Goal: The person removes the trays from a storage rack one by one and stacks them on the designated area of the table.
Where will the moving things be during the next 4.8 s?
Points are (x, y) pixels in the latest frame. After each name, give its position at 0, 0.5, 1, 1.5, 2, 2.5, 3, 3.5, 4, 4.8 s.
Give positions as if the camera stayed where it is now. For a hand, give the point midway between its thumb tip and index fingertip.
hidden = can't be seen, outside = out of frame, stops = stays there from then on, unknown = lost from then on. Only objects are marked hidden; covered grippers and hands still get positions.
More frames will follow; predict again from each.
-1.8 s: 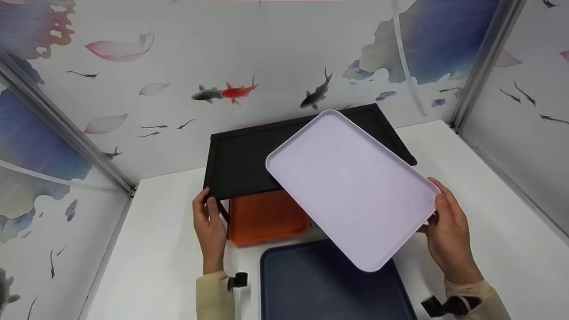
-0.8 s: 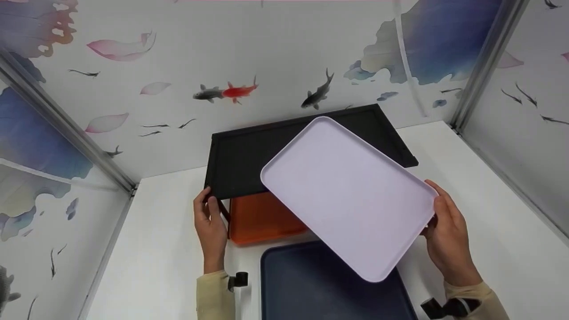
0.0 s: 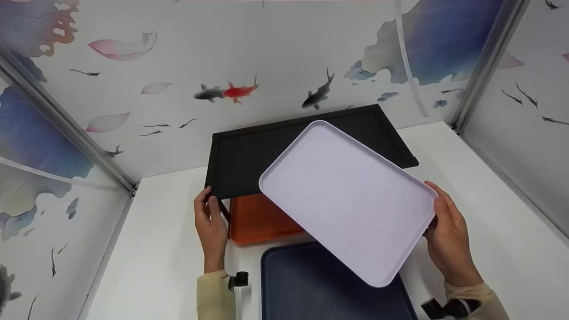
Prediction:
lavender plastic tray: (348, 200) (346, 203) (346, 207) (345, 211) (344, 216) (343, 220) (343, 226) (342, 232) (342, 237) (343, 244)
right hand: (431, 189) (430, 189) (428, 190) (427, 192) (426, 192) (424, 193) (421, 194) (420, 194) (418, 196) (416, 198)

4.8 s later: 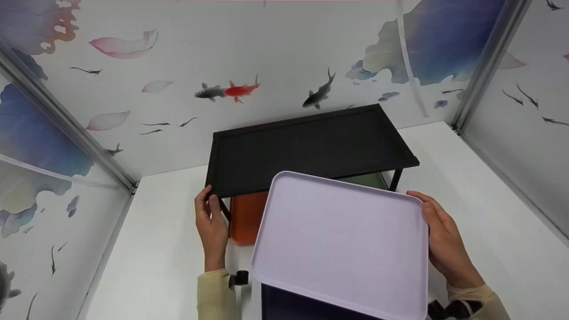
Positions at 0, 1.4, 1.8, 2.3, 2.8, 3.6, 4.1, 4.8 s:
lavender plastic tray: (343, 244) (347, 257) (346, 260) (346, 263) (346, 266) (345, 269) (344, 272) (342, 274)
right hand: (417, 198) (413, 206) (411, 207) (409, 209) (408, 210) (405, 212) (402, 212) (400, 214)

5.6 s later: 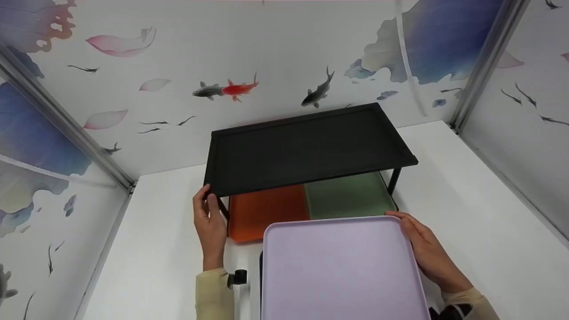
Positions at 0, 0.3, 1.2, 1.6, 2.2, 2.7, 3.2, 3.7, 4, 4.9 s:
lavender plastic tray: (340, 276) (340, 278) (339, 281) (338, 282) (338, 284) (336, 283) (335, 284) (333, 286) stops
right hand: (395, 215) (394, 216) (390, 219) (388, 220) (389, 224) (385, 228) (384, 233) (385, 238) (384, 241) (392, 226)

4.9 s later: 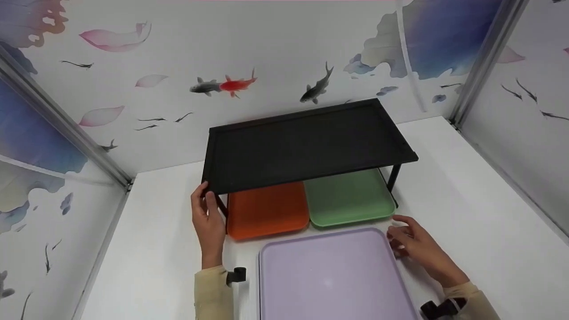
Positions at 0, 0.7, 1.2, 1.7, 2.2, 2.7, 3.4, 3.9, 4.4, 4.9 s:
light green plastic tray: (346, 187) (346, 187) (346, 185) (347, 184) (347, 183) (348, 183) (350, 188) (352, 191) (354, 195) (357, 199)
right hand: (392, 222) (396, 208) (388, 206) (388, 204) (391, 197) (394, 195) (402, 199) (409, 201) (415, 205) (421, 206)

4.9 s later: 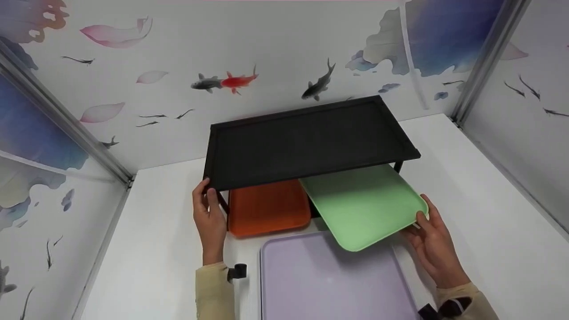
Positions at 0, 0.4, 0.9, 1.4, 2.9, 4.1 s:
light green plastic tray: (358, 196) (359, 199) (358, 204) (357, 208) (352, 222) (347, 230)

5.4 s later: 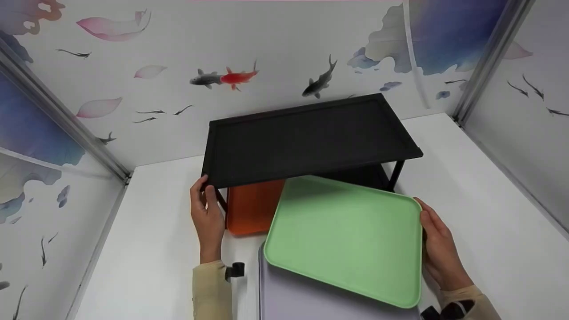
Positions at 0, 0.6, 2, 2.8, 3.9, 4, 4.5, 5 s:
light green plastic tray: (346, 238) (346, 243) (345, 256) (344, 262) (339, 265) (339, 265) (337, 272) (335, 278)
right hand: (421, 204) (418, 205) (408, 209) (403, 211) (396, 223) (396, 223) (393, 228) (392, 233)

